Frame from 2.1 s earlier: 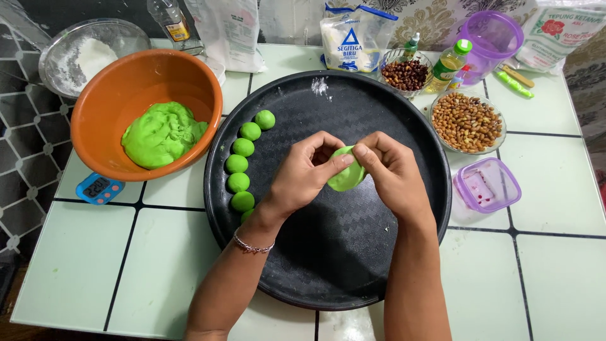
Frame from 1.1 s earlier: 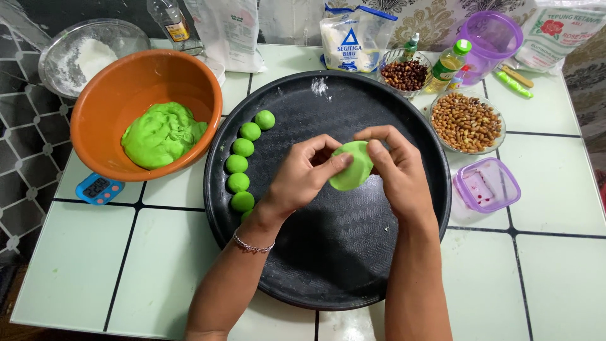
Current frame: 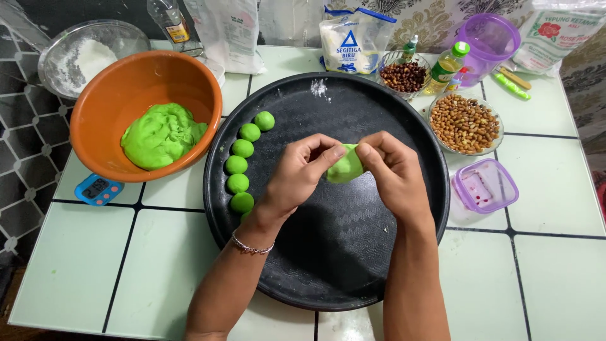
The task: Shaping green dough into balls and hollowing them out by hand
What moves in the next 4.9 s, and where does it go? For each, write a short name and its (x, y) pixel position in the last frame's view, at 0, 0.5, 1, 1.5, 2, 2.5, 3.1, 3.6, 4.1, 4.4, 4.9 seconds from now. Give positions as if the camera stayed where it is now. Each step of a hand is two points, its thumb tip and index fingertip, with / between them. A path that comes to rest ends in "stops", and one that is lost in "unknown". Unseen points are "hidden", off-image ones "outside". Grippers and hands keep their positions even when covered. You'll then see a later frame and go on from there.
left hand: (343, 148)/(348, 150) (338, 144)/(342, 146) (349, 156)/(346, 151) (350, 155)/(348, 147) (347, 154)/(347, 152) (345, 150)/(346, 156) (343, 151)/(344, 156) (341, 148)/(347, 150) (342, 149)/(346, 150) (344, 152)/(346, 150) (356, 167)/(346, 145)
right hand: (361, 147)/(353, 146) (369, 143)/(362, 142) (360, 147)/(358, 138) (366, 143)/(360, 142) (363, 146)/(353, 145) (361, 145)/(351, 147) (375, 137)/(354, 135) (357, 153)/(353, 146) (360, 149)/(355, 138) (357, 151)/(357, 141) (367, 145)/(362, 144)

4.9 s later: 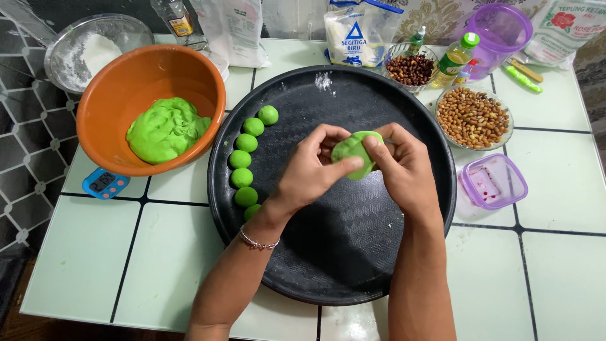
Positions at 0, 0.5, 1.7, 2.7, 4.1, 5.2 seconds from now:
flattened green dough piece: (356, 153) (346, 162) (348, 162) stops
left hand: (360, 161)/(349, 139) (350, 145)/(349, 142) (347, 142)/(350, 140) (345, 142)/(350, 142) (346, 142)/(344, 128) (345, 144)/(342, 127)
right hand: (371, 139)/(366, 138) (357, 146)/(350, 144) (357, 146)/(352, 147) (361, 144)/(356, 143) (367, 144)/(361, 137) (367, 140)/(356, 147)

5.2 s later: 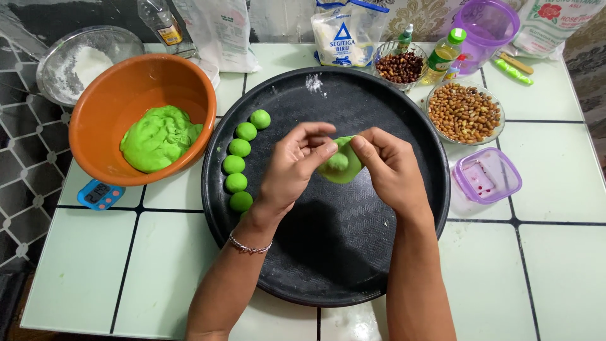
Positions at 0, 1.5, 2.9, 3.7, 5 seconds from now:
flattened green dough piece: (341, 161) (338, 161) (307, 155) (308, 155) (323, 165)
left hand: (334, 144)/(331, 128) (342, 151)/(341, 145) (265, 121)/(330, 113) (253, 123)/(328, 107) (279, 123)/(349, 122)
right hand: (356, 140)/(346, 147) (342, 148)/(337, 151) (319, 186)/(315, 169) (331, 197)/(316, 160) (333, 192)/(321, 153)

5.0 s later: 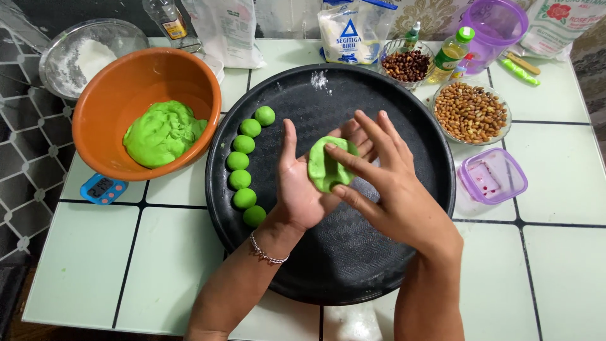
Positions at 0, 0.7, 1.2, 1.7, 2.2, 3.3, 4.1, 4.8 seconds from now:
flattened green dough piece: (330, 164) (339, 171) (330, 162) (316, 157) (311, 156) (328, 163) (350, 178) (364, 186)
left hand: (286, 121)/(358, 121) (308, 127)/(371, 134) (287, 122)/(355, 113) (263, 127)/(331, 110) (257, 126)/(327, 107) (281, 123)/(355, 111) (340, 139)/(379, 160) (370, 176)/(371, 175)
right hand: (340, 191)/(329, 151) (353, 190)/(346, 148) (356, 189)/(348, 150) (335, 216)/(320, 172) (324, 223)/(306, 177) (351, 199)/(343, 152) (369, 171)/(381, 171) (372, 170)/(368, 164)

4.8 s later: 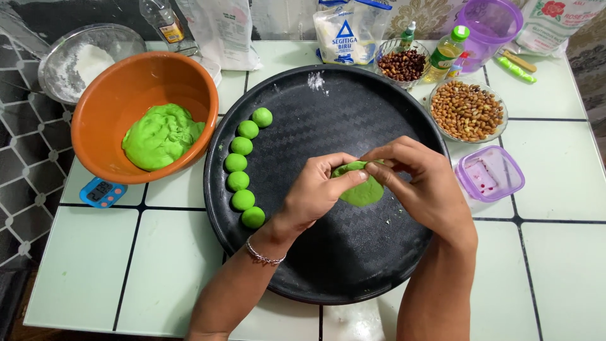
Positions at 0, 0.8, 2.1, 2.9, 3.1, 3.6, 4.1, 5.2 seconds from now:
flattened green dough piece: (360, 185) (353, 178) (351, 177) (370, 169) (354, 158) (333, 156) (338, 160) (341, 158)
small green dough scrap: hidden hidden (415, 143) (237, 103) (170, 100) hidden hidden hidden
left hand: (367, 175)/(368, 174) (344, 159)/(351, 156) (350, 152)/(358, 159) (336, 171)/(344, 157) (325, 172)/(333, 154) (319, 140)/(332, 137) (334, 145)/(346, 139) (339, 144)/(346, 138)
right hand: (368, 169)/(364, 162) (390, 164)/(383, 162) (397, 152)/(407, 134) (238, 114)/(228, 107) (192, 110)/(147, 84) (319, 113)/(312, 99) (348, 146)/(344, 126) (361, 153)/(357, 111)

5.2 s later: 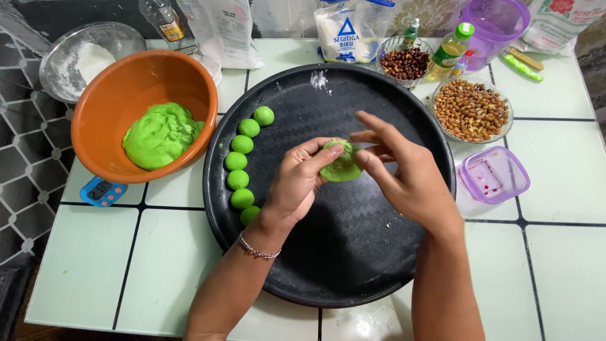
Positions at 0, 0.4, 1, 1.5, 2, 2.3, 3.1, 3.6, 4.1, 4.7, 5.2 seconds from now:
flattened green dough piece: (341, 161) (344, 164) (347, 170) (349, 171) (346, 167) (350, 170) (350, 163) (347, 166) (353, 168) (352, 163) (336, 179)
left hand: (339, 146)/(347, 140) (335, 147)/(341, 126) (341, 151)/(352, 151) (353, 164)/(359, 152) (345, 152)/(349, 145) (347, 153)/(354, 148) (338, 148)/(340, 127) (344, 161)/(337, 126) (352, 170)/(347, 124) (328, 145)/(326, 122) (302, 131)/(363, 133)
right hand: (362, 156)/(358, 113) (360, 148)/(351, 131) (357, 156)/(355, 148) (360, 159)/(359, 153) (364, 150)/(375, 112) (363, 150)/(373, 117) (372, 148)/(375, 119) (353, 156)/(361, 116) (352, 155)/(358, 120) (358, 160)/(362, 124) (342, 164)/(336, 143)

